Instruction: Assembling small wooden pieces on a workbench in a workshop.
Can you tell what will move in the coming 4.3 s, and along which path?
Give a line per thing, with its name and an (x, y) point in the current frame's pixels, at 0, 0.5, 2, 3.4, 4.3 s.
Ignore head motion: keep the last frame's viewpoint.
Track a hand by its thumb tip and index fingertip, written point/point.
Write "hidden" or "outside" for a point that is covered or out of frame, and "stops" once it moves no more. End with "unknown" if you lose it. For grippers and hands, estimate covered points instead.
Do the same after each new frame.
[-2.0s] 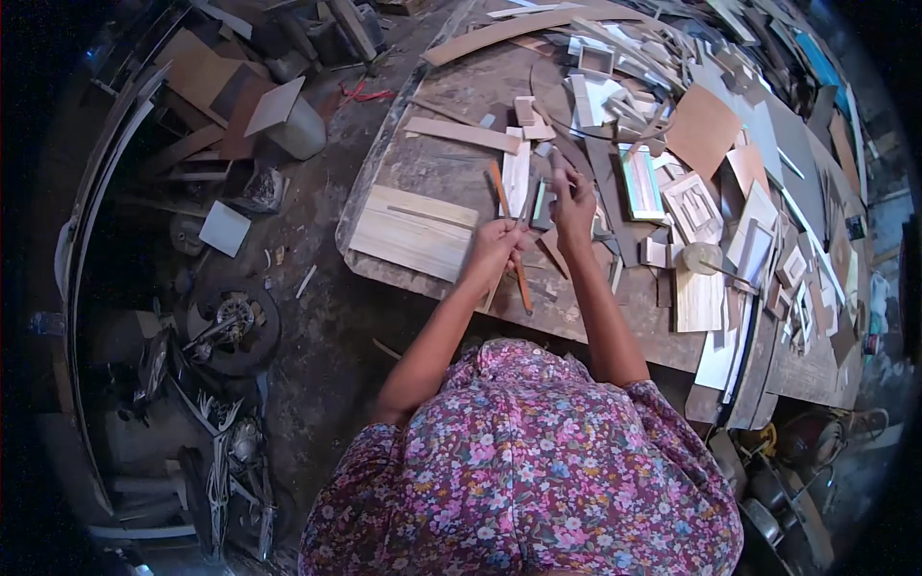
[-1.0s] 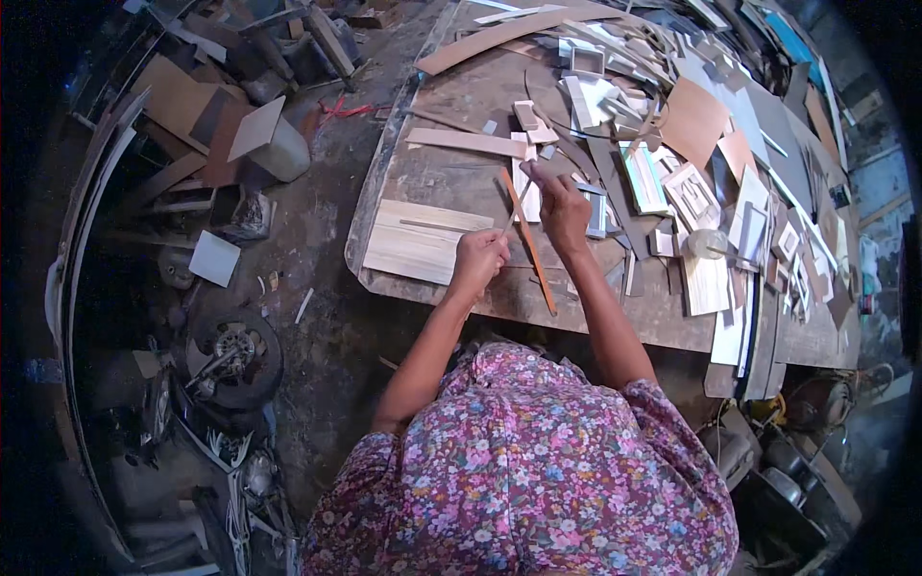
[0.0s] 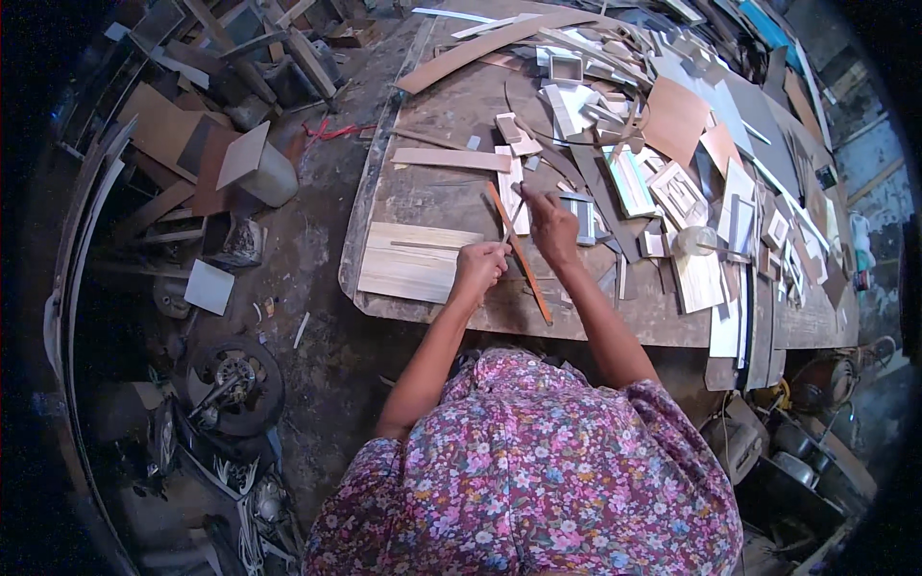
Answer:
thin wooden stick: (514, 217) (512, 220) (513, 224) (519, 240) (559, 237)
dark-bladed knife: (523, 193) (517, 207) (495, 222) (515, 225) (576, 196)
left hand: (499, 252)/(508, 252) (501, 250)/(509, 250) (504, 251)/(512, 251) (508, 262)/(515, 271) (551, 250)/(556, 262)
right hand: (531, 214)/(519, 193) (524, 229)/(514, 204) (520, 248)/(508, 228) (536, 251)/(524, 229) (585, 209)/(581, 194)

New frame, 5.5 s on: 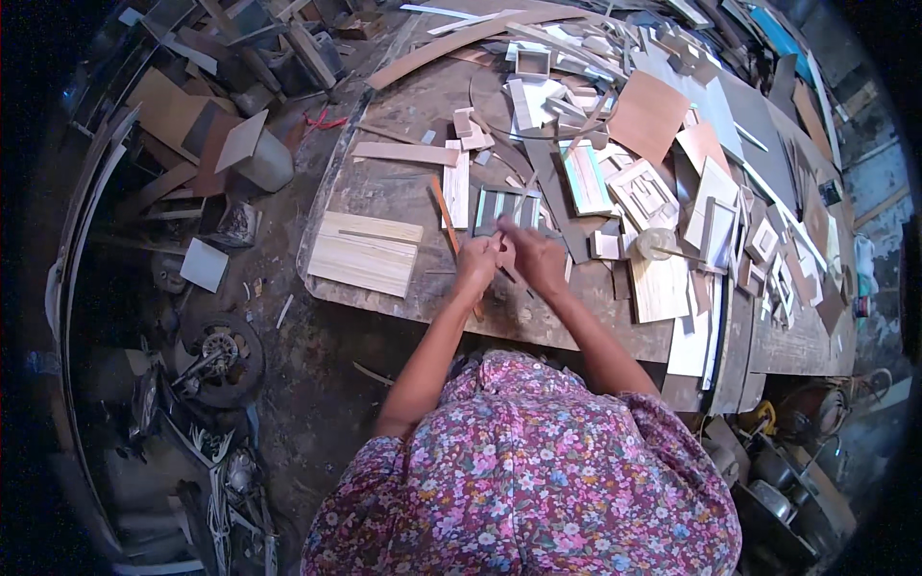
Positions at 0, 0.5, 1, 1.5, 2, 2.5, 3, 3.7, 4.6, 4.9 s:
thin wooden stick: (520, 200) (521, 203) (517, 216) (523, 198) (516, 194) (514, 190) (519, 193) (530, 191) (539, 196) (529, 192)
dark-bladed knife: (501, 223) (511, 213) (518, 201) (519, 191) (500, 214) (491, 222) (493, 226) (518, 187) (541, 177) (504, 216)
right hand: (511, 241)/(505, 221) (525, 235)/(511, 215) (531, 227)/(518, 203) (536, 223)/(523, 199) (518, 234)/(506, 212) (509, 240)/(498, 216) (516, 246)/(502, 222) (536, 220)/(522, 194) (551, 202)/(539, 181) (523, 234)/(509, 213)

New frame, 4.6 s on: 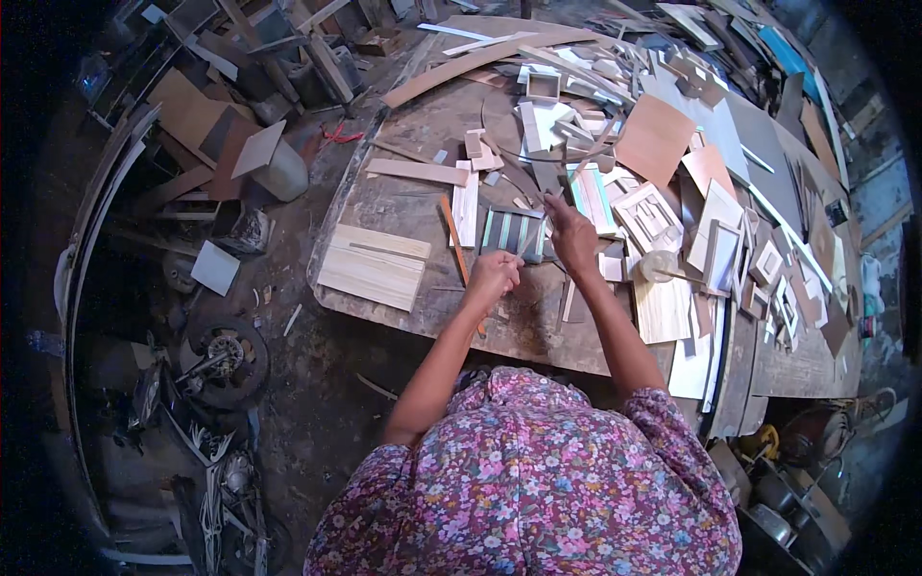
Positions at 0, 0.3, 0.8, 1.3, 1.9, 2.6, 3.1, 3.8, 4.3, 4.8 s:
dark-bladed knife: (546, 197) (509, 235) (506, 226) (515, 227) (501, 243) (501, 241) (495, 250) (519, 225) (505, 241) (500, 253)
right hand: (556, 222)/(544, 202) (527, 253)/(514, 233) (517, 237)/(510, 222) (521, 242)/(515, 226) (526, 261)/(505, 238) (520, 261)/(508, 240) (518, 269)/(503, 246) (528, 250)/(518, 228) (519, 258)/(510, 237) (522, 265)/(508, 245)

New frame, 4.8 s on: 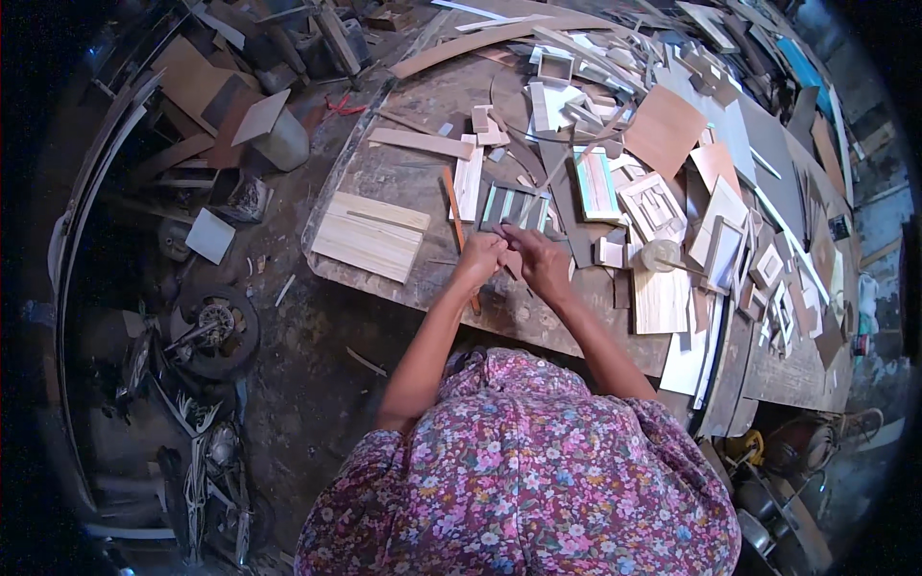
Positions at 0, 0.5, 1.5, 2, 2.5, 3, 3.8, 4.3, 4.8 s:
thin wooden stick: (537, 193) (542, 191) (533, 186) (526, 181) (526, 179) (530, 186) (525, 181) stops
dark-bladed knife: (501, 229) (514, 221) (521, 197) (503, 213) (494, 222) (505, 218) (496, 221) (491, 212) (502, 194)
left hand: (505, 240)/(513, 250) (509, 239)/(515, 252) (504, 234)/(512, 246) (499, 232)/(508, 245) (497, 237)/(506, 247) (500, 239)/(508, 250) (499, 236)/(507, 246) (490, 228)/(495, 240) (482, 225)/(488, 239)
right hand: (523, 243)/(510, 221) (527, 241)/(517, 219) (532, 220)/(520, 197) (516, 231)/(508, 208) (518, 239)/(502, 218) (521, 237)/(506, 215) (516, 242)/(505, 220) (502, 230)/(497, 209) (510, 217)/(501, 198)

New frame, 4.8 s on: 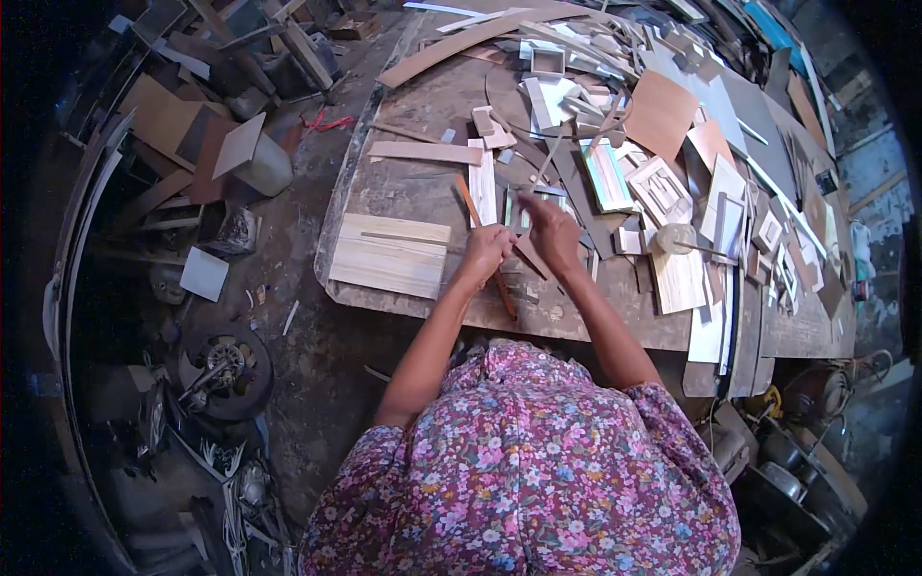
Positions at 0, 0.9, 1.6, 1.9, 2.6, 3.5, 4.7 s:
thin wooden stick: (537, 180) (543, 179) (534, 171) (524, 165) (529, 170) (528, 170) (521, 169)
dark-bladed knife: (520, 197) (533, 181) (507, 204) (507, 192) (518, 174) (517, 173) (506, 175)
left hand: (506, 232)/(514, 245) (512, 226)/(519, 239) (508, 217)/(513, 229) stops
right hand: (531, 220)/(520, 202) (545, 201)/(534, 183) (526, 223)/(513, 201) (521, 209)/(511, 189) (533, 198)/(521, 177) (531, 194)/(518, 175) (514, 186)/(509, 175)

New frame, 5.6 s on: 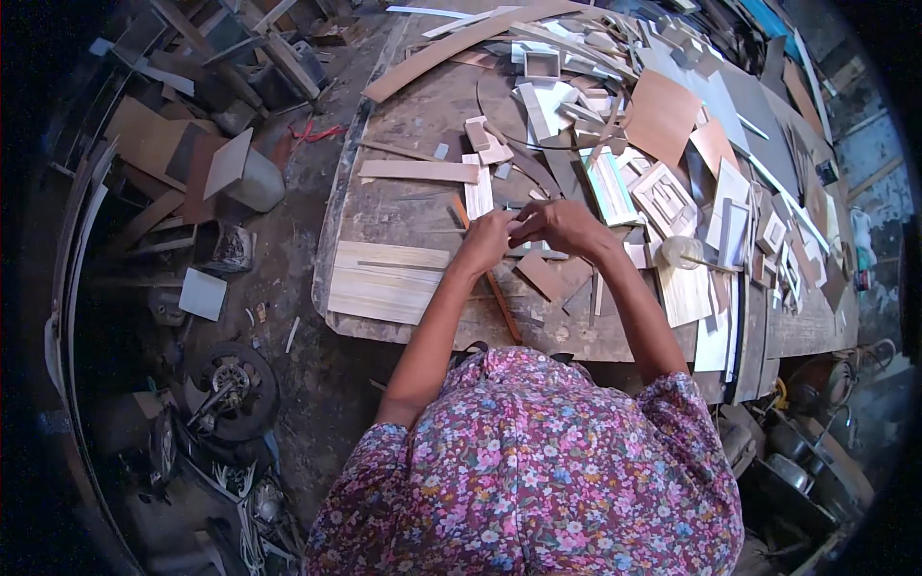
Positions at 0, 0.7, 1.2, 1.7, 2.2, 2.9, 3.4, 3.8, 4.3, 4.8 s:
thin wooden stick: (514, 220) (503, 220) (498, 224) (502, 224) (513, 234) (526, 237) (524, 248) (524, 244) (536, 230) (534, 233)
dark-bladed knife: (527, 216) (514, 193) (513, 189) (520, 200) (518, 221) (532, 215) (521, 235) (519, 233) (525, 198) (523, 198)
left hand: (512, 224)/(512, 226) (494, 228)/(495, 235) (491, 231)/(493, 237) (497, 236)/(498, 241) (513, 236)/(517, 245) (520, 250)/(521, 255) (518, 255)/(522, 255) (520, 250)/(523, 251) (530, 247)/(529, 249) (529, 247)/(529, 248)
right hand: (532, 237)/(519, 238) (528, 217)/(511, 191) (527, 216)/(515, 188) (529, 236)/(518, 206) (537, 244)/(522, 220) (549, 241)/(537, 217) (544, 250)/(526, 231) (545, 250)/(527, 231) (551, 235)/(533, 214) (552, 228)/(536, 207)

